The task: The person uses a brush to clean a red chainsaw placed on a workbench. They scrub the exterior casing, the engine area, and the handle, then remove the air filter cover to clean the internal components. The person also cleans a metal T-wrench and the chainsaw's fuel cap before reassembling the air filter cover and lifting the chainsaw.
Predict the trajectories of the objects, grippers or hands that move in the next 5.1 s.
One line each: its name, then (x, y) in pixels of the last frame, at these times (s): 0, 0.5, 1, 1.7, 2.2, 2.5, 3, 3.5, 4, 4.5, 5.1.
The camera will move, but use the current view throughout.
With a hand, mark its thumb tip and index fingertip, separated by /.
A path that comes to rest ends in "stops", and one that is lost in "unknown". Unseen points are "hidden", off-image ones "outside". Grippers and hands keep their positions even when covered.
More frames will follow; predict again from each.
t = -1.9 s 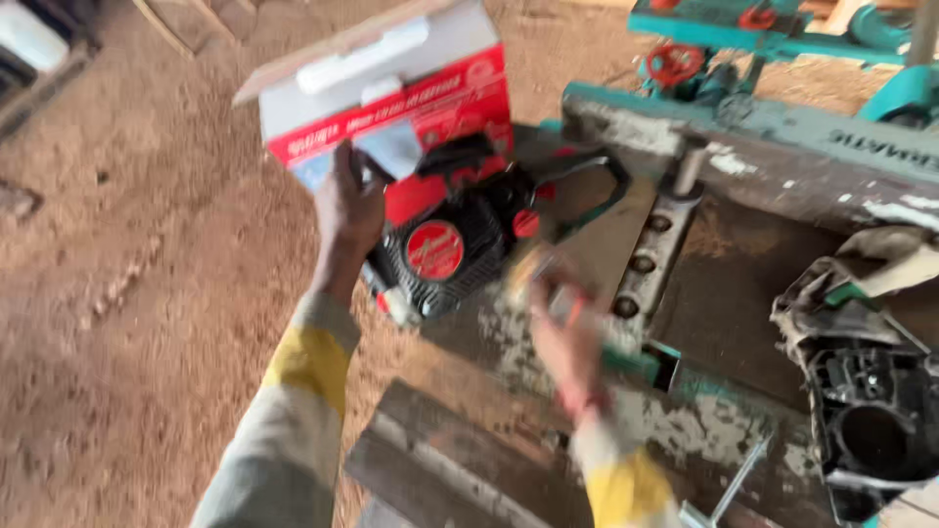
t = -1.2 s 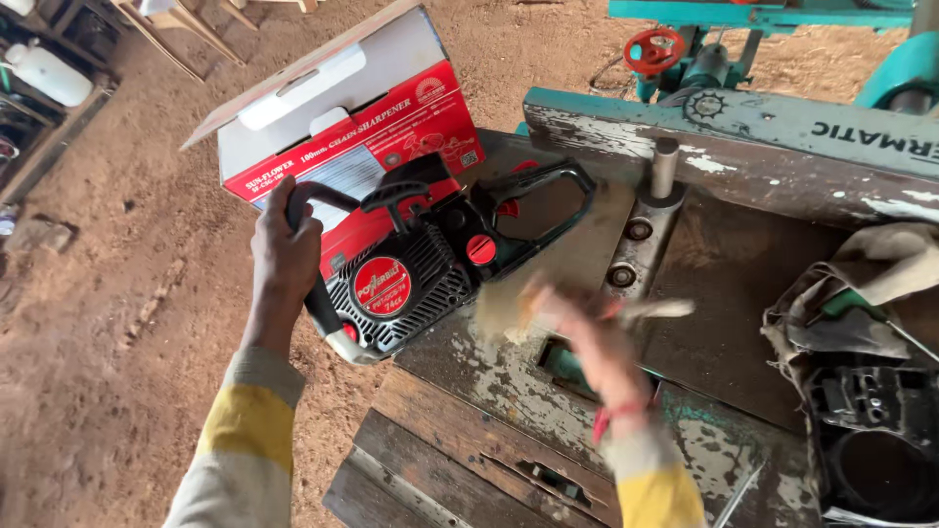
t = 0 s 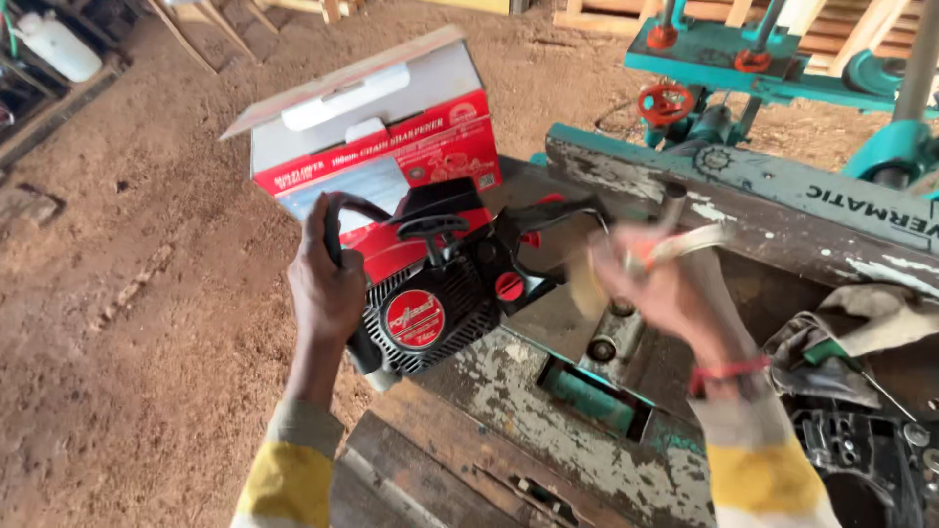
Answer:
red and black chainsaw: (433, 279) (435, 287) (456, 320) (478, 382) (478, 382) (490, 358) (460, 357) (464, 364) (452, 353) stops
paintbrush with orange handle: (638, 261) (574, 243) (515, 384) (227, 341) (324, 222) (519, 380) (590, 239) (580, 182) (631, 239) (633, 368) (639, 359)
left hand: (340, 258)/(319, 198) (346, 284)/(313, 207) (415, 401)/(352, 363) (250, 294)/(308, 262) (295, 298)/(334, 266) (402, 327)/(359, 254) (396, 314)/(377, 239) (480, 332)/(462, 240) (506, 310)/(510, 255) (498, 296)/(515, 284) (531, 287)/(529, 278)
right hand: (581, 268)/(575, 251) (548, 240)/(548, 228) (468, 360)/(475, 358) (308, 318)/(317, 319) (414, 222)/(430, 214) (500, 388)/(508, 380) (566, 234)/(574, 230) (553, 202)/(556, 205) (597, 256)/(600, 254) (616, 346)/(616, 332) (633, 342)/(629, 336)

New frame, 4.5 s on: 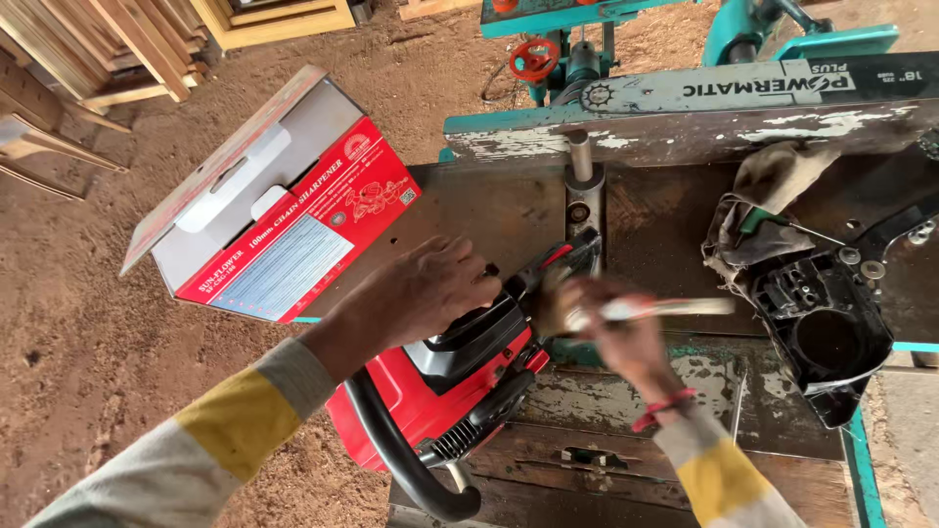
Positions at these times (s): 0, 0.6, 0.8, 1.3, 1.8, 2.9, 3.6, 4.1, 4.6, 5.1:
red and black chainsaw: (448, 384) (448, 379) (448, 379) (448, 379) (442, 399) (447, 408) (447, 400) stops
paintbrush with orange handle: (609, 311) (609, 302) (724, 278) (714, 353) (702, 392) (614, 486) stops
left hand: (464, 305)/(474, 287) (490, 285)/(484, 277) (497, 281)/(489, 268) (506, 279)/(494, 271) (497, 309)/(483, 291) (445, 349)/(420, 303) (455, 382)/(421, 306) (455, 383)/(419, 309) stops
right hand: (586, 297)/(581, 284) (598, 287)/(593, 282) (666, 263)/(659, 259) (675, 344)/(673, 342) (679, 369)/(684, 393) (455, 307)/(444, 311) (459, 295)/(456, 292) (456, 302)/(446, 309) (466, 308)/(453, 305) (454, 307)/(465, 297)

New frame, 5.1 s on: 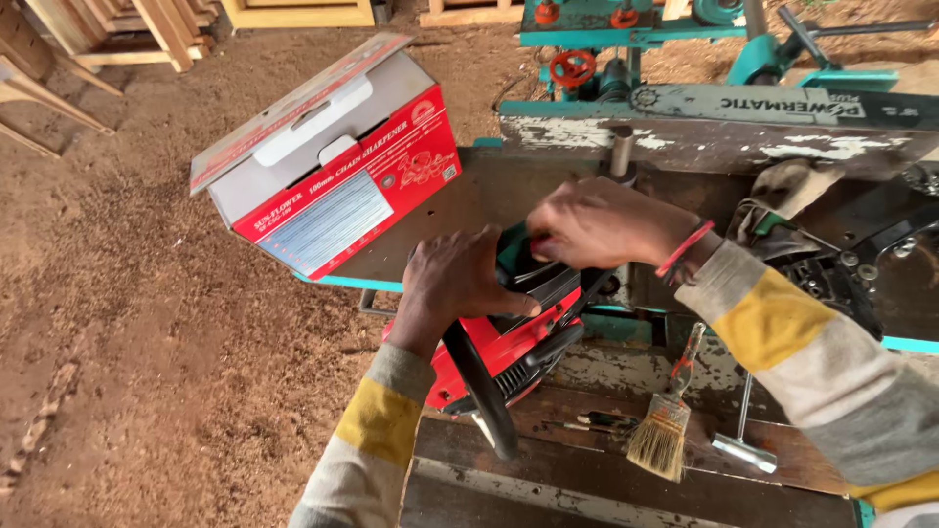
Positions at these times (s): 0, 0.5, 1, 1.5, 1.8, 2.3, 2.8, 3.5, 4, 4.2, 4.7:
left hand: (532, 314)/(494, 255) (533, 313)/(499, 254) (533, 315)/(499, 256) (534, 315)/(498, 256) (533, 321)/(498, 257) (541, 321)/(502, 250) (537, 317)/(508, 253) (545, 319)/(513, 255) (544, 318)/(511, 252) (544, 319)/(511, 253) (544, 320)/(503, 246)
right hand: (540, 246)/(546, 240) (540, 255)/(540, 243) (544, 254)/(537, 244) (542, 258)/(539, 245) (544, 258)/(542, 243) (534, 259)/(535, 246) (540, 255)/(529, 250) (539, 252)/(541, 242) (546, 258)/(525, 245) (540, 258)/(531, 243) (547, 259)/(533, 248)

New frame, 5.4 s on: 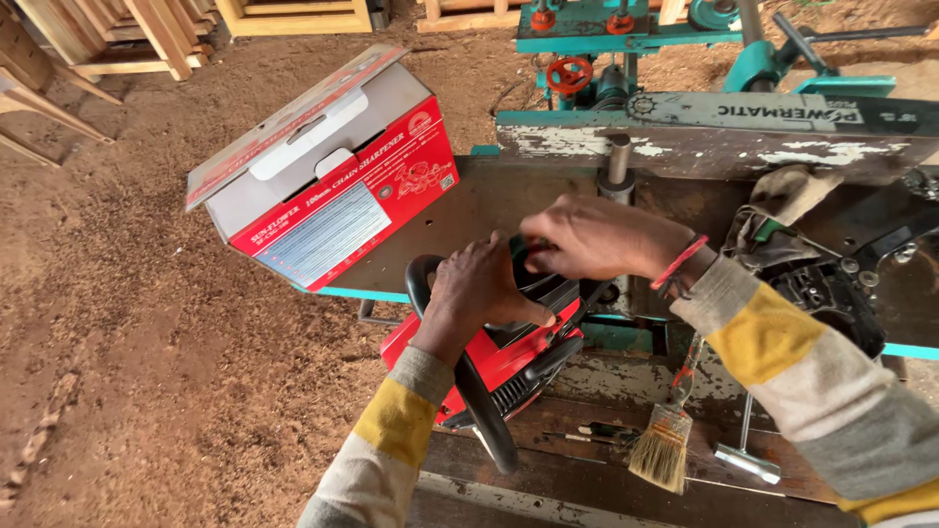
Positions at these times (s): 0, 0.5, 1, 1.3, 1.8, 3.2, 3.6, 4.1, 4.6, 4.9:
red and black chainsaw: (490, 349) (490, 351) (502, 346) (502, 346) (512, 351) (498, 350) (494, 352) (497, 358) (494, 339) (494, 339)
black air filter cover with red knob: (536, 267) (537, 265) (558, 241) (672, 181) (718, 247) (707, 259) stops
beige air filter: hidden hidden hidden (533, 283) (533, 283) (532, 277) (532, 278) (538, 276) (570, 242) (715, 291)
left hand: (545, 329)/(501, 257) (541, 323)/(502, 255) (572, 290)/(524, 219) (533, 236)/(504, 201) (535, 322)/(510, 273) (530, 311)/(509, 275) (531, 311)/(506, 272) (544, 307)/(517, 264) (582, 287)/(552, 232) (745, 341)/(693, 287)
right hand: (530, 270)/(532, 251) (564, 312)/(511, 226) (592, 302)/(529, 214) (673, 252)/(693, 167) (694, 291)/(774, 241) (560, 305)/(528, 248) (561, 301)/(531, 250) (574, 292)/(536, 250) (611, 285)/(561, 225) (778, 337)/(739, 258)

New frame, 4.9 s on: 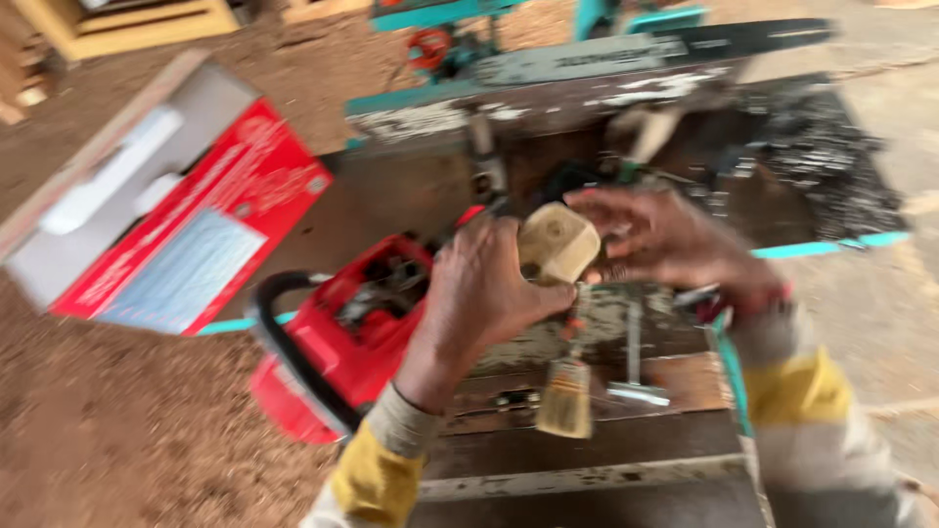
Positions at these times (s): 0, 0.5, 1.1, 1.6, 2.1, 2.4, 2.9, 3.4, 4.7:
red and black chainsaw: (352, 334) (352, 334) (352, 334) (352, 334) (352, 334) (352, 334) (367, 322) (386, 286) (401, 298)
paintbrush with orange handle: (568, 374) (568, 374) (568, 374) (568, 374) (568, 374) (564, 377) (570, 368) (591, 354) (582, 315)
beige air filter: (558, 243) (795, 295) (769, 339) hidden hidden hidden hidden hidden hidden
left hand: (568, 290)/(519, 245) (849, 321)/(797, 328) (827, 338)/(783, 329) (676, 339)/(680, 325) (401, 382)/(369, 354) (314, 350)/(210, 315) (282, 312)/(264, 297) (320, 261)/(305, 222) (338, 305)/(316, 250)
right hand: (601, 279)/(566, 208) (786, 365)/(799, 333) (805, 346)/(795, 321) (809, 374)/(799, 364) (572, 368)/(604, 368) (539, 384)/(574, 388) (555, 376)/(582, 364) (596, 350)/(573, 341) (558, 314)/(576, 302)

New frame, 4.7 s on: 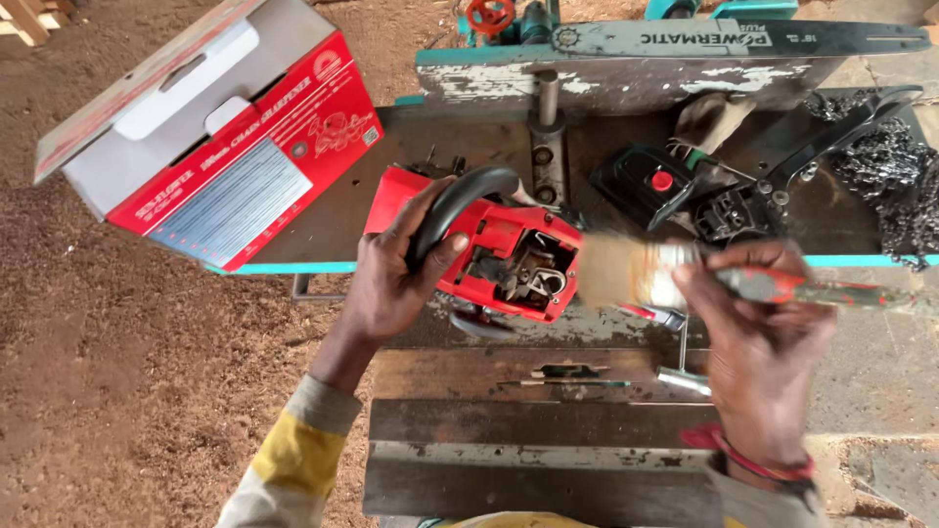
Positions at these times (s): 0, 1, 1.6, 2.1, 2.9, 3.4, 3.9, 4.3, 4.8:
paintbrush with orange handle: (712, 279) (426, 386) (588, 264) (590, 277) (581, 243) (584, 250) (585, 257) (524, 254) (531, 258)
left hand: (461, 239)/(442, 181) (430, 246)/(434, 195) (426, 237)/(420, 187) (442, 211)/(433, 175) (437, 231)/(428, 189) (440, 239)/(435, 200) (434, 243)/(430, 202) stops
right hand: (694, 273)/(715, 263) (457, 354)/(466, 346) (581, 269)/(591, 244) (564, 284)/(579, 263) (575, 236)/(595, 252) (570, 253)/(581, 261) (578, 255)/(607, 262) (534, 263)/(564, 262) (547, 265)/(564, 269)

